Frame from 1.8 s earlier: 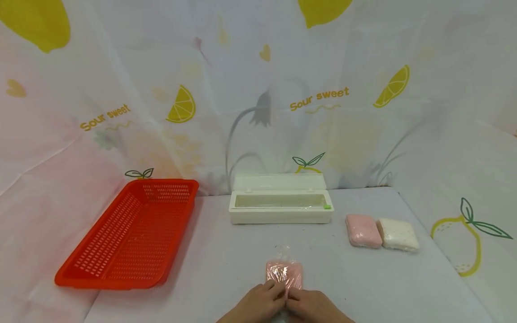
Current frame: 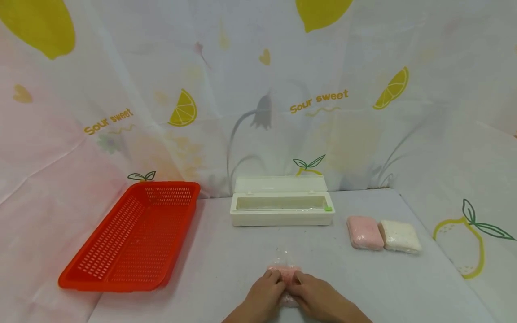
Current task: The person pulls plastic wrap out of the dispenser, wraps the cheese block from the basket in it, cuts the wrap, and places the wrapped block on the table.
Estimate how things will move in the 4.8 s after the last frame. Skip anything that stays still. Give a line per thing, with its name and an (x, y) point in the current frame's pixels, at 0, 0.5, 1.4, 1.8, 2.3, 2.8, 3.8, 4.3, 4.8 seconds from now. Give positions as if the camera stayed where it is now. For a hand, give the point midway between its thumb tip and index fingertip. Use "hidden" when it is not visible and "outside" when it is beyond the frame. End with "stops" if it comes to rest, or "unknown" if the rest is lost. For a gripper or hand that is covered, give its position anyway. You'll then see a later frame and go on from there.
pink cheese block in plastic wrap: (284, 283) (285, 282) (280, 275) stops
left hand: (280, 294) (294, 303) (277, 284) (276, 293) (280, 287) (278, 288) (284, 276) (283, 272) (279, 279)
right hand: (284, 296) (302, 274) (311, 271) (309, 277) (300, 287) (288, 294) (284, 279) (285, 274) (279, 278)

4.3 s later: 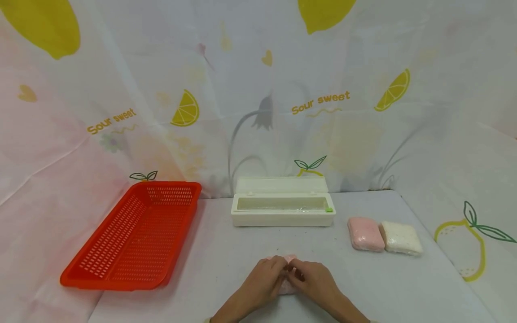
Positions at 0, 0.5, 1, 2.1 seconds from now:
pink cheese block in plastic wrap: (282, 274) (282, 274) (282, 275) (290, 283)
left hand: (283, 273) (279, 280) (276, 287) (274, 273)

